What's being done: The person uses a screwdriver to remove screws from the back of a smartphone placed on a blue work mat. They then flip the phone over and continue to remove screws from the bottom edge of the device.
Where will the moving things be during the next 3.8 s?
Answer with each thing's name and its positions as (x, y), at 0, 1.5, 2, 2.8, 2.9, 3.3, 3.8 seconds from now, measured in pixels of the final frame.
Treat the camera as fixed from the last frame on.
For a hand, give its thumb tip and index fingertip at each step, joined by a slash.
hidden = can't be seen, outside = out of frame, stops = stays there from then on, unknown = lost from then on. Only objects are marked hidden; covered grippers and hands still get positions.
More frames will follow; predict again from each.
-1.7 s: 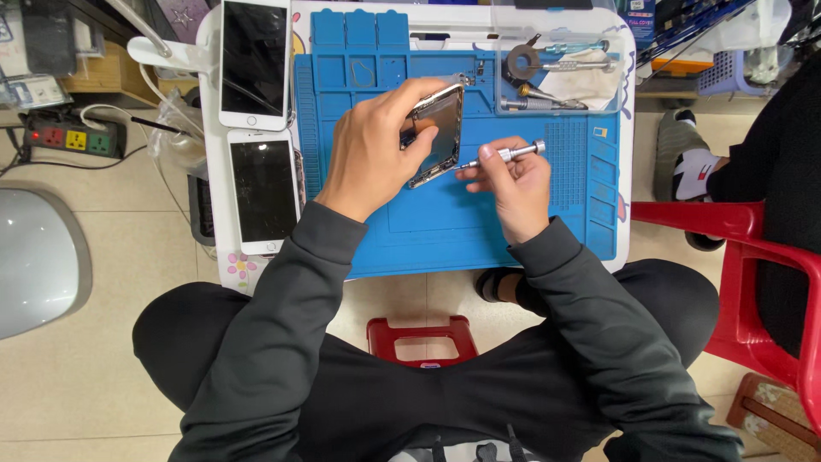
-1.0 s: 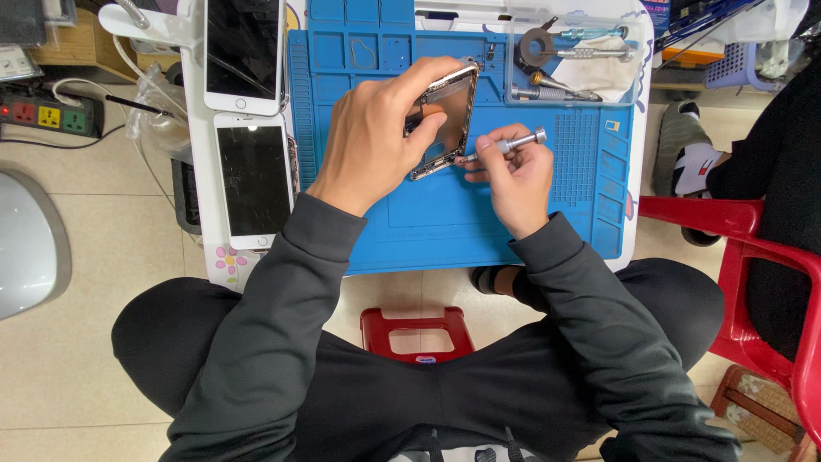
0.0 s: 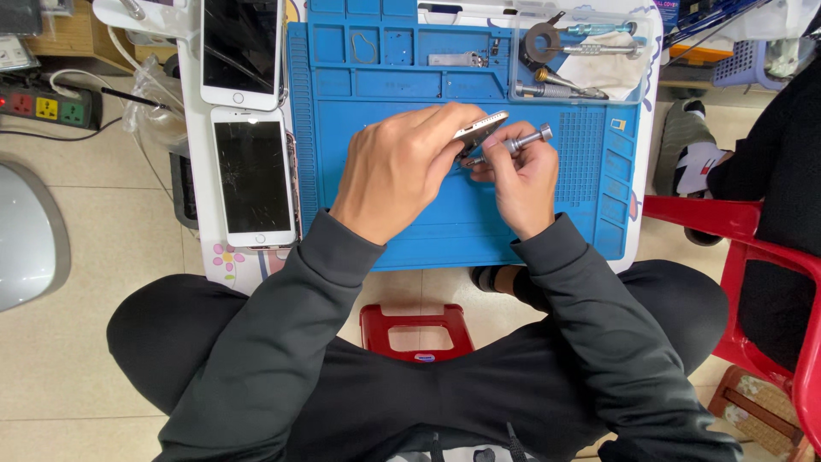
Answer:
opened gold phone housing: (475, 133) (454, 115) stops
short grey precision screwdriver: (516, 144) (501, 148) (496, 151) stops
left hand: (453, 141)/(477, 122) (437, 113)/(456, 78) stops
right hand: (489, 139)/(488, 149) (469, 147)/(475, 149) (466, 148)/(470, 151) stops

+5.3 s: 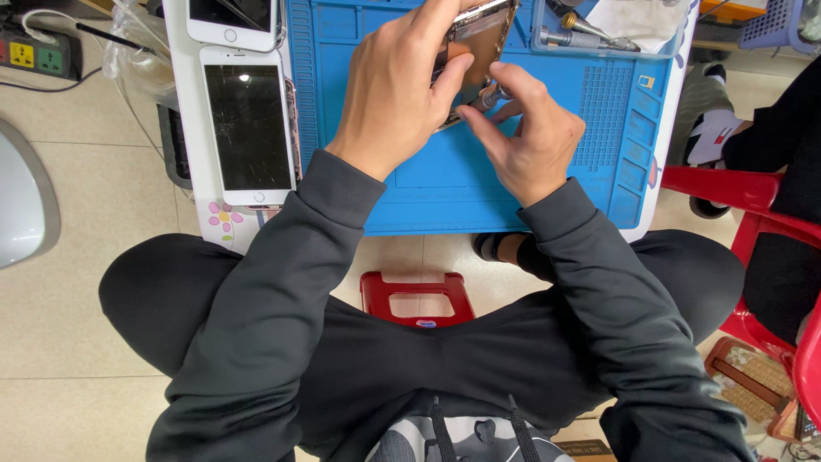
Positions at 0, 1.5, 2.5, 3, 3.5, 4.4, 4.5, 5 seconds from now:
opened gold phone housing: (477, 58) (510, 55) (514, 59) (520, 59) (530, 72) (569, 135) (538, 178) (485, 169)
short grey precision screwdriver: (489, 94) (488, 80) (490, 81) (486, 84) (595, 100) (636, 78) (577, 101) (510, 107)
left hand: (459, 53)/outside (467, 56)/(473, 5) (468, 57)/(470, 25) (468, 60)/(476, 15) (468, 55)/(479, 0) (404, 37)/(408, 36) (366, 62)/(368, 65) (343, 72)/(356, 90)
right hand: (463, 104)/(495, 73) (482, 70)/(487, 55) (483, 76)/(491, 57) (476, 78)/(485, 69) (627, 46)/(621, 59) (595, 63)/(586, 58) (530, 103)/(531, 102) (476, 111)/(493, 107)

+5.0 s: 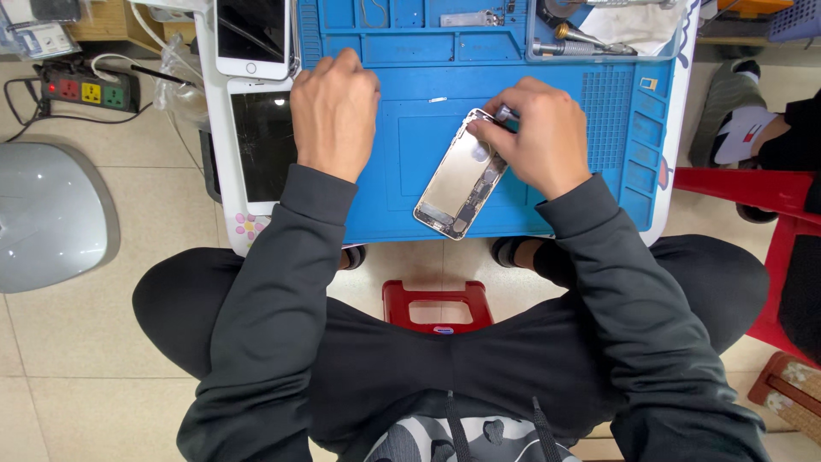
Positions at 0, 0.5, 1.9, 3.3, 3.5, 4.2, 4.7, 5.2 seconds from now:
opened gold phone housing: (462, 175) (489, 189) stops
short grey precision screwdriver: (505, 117) (577, 61) (676, 1) (612, 26) stops
long silver precision screwdriver: hidden (636, 0) hidden (604, 148) (608, 150) (607, 150) (604, 137) (591, 128)
left hand: (350, 94)/(362, 109) (395, 113)/(389, 125) (455, 118)/(464, 131) (478, 135)/(493, 132) (478, 136)/(492, 133) (486, 140)/(497, 134) (491, 143)/(490, 137) (500, 148)/(496, 143)
right hand: (472, 123)/(490, 117) (571, 42)/(573, 54) outside (554, 138)/(553, 134) (555, 140)/(557, 137) (554, 141)/(555, 139) (564, 133)/(560, 132) (563, 122)/(554, 124)

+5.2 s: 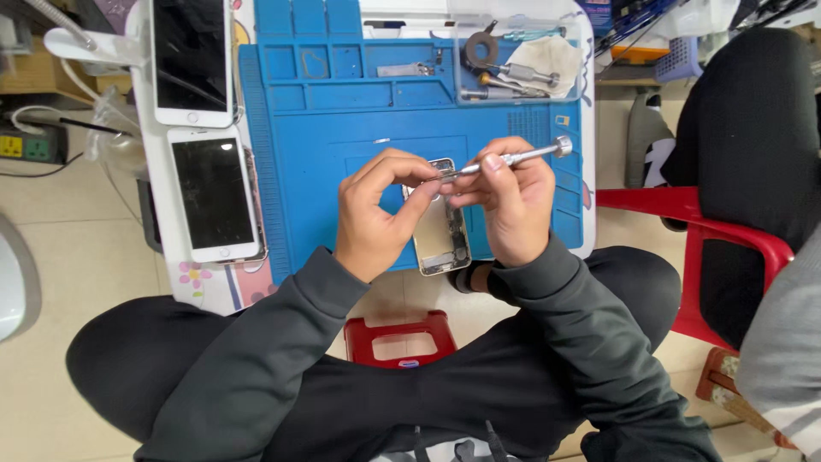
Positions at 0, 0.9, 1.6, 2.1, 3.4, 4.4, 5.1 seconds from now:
long silver precision screwdriver: (513, 159) (458, 151) (443, 153) (436, 157) (413, 153) (410, 161) (409, 164)
left hand: (437, 181)/(433, 176) (407, 208)/(387, 161) (406, 203)/(396, 170) (405, 205)/(396, 161) (409, 209)/(400, 179) (407, 213)/(400, 180) (406, 212)/(394, 191)
right hand: (490, 156)/(484, 158) (430, 154)/(432, 161) (417, 156)/(424, 163) (410, 160)/(418, 161) (418, 152)/(402, 128) (410, 160)/(402, 146) (411, 162)/(405, 155)

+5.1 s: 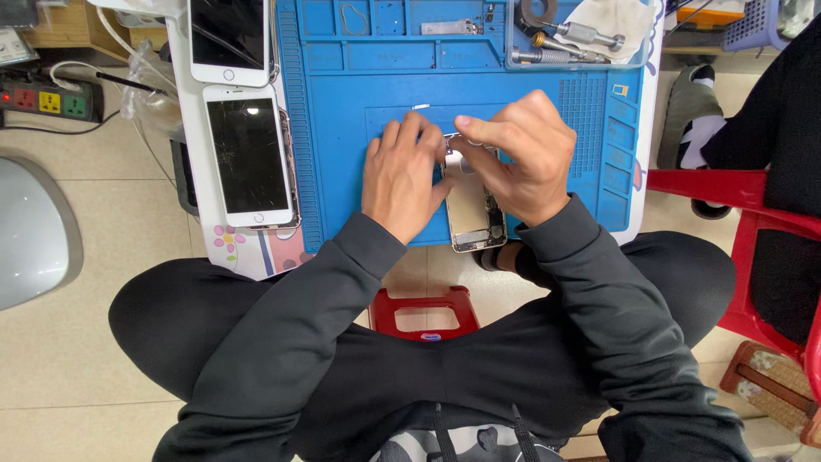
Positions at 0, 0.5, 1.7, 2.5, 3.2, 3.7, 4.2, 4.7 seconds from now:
opened gold phone housing: (473, 194) (473, 194) (472, 192) (465, 178) stops
short grey precision screwdriver: (588, 35) (588, 35) (588, 35) (585, 31) (622, 81) (515, 145) (510, 141) (500, 159)
long silver precision screwdriver: (459, 132) (728, 31) (599, 13) stops
tiny silver metal bracket: (421, 107) (421, 107) (421, 107) hidden hidden (444, 135) (454, 139) (457, 155)
left hand: (445, 185)/(435, 161) (451, 181)/(441, 161) (506, 254)/(519, 199) (424, 111)/(429, 107) (416, 100)/(415, 115) (437, 134)/(442, 145) (451, 145)/(453, 139) (450, 156)/(452, 159)
right hand: (461, 130)/(456, 122) (785, 12)/(796, 11) (611, 30)/(604, 28) (587, 39)/(592, 26) (627, 88)/(601, 71) (479, 124)/(467, 113) (458, 140)/(459, 134) (472, 146)/(469, 147)

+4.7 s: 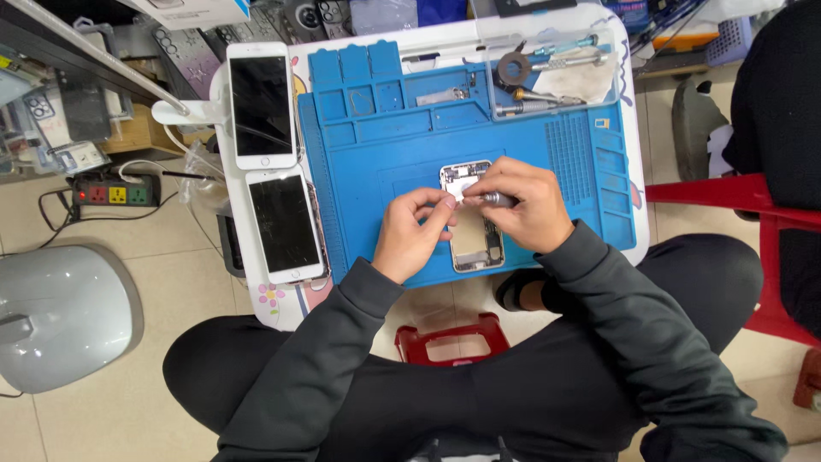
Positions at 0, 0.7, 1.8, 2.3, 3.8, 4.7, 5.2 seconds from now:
short grey precision screwdriver: (495, 200) (482, 175) stops
tiny silver metal bracket: (459, 200) (450, 179) stops
left hand: (453, 201)/(456, 204) (449, 222)/(436, 192) (457, 219)/(448, 186) stops
right hand: (471, 192)/(468, 193) (466, 175)/(460, 173) stops

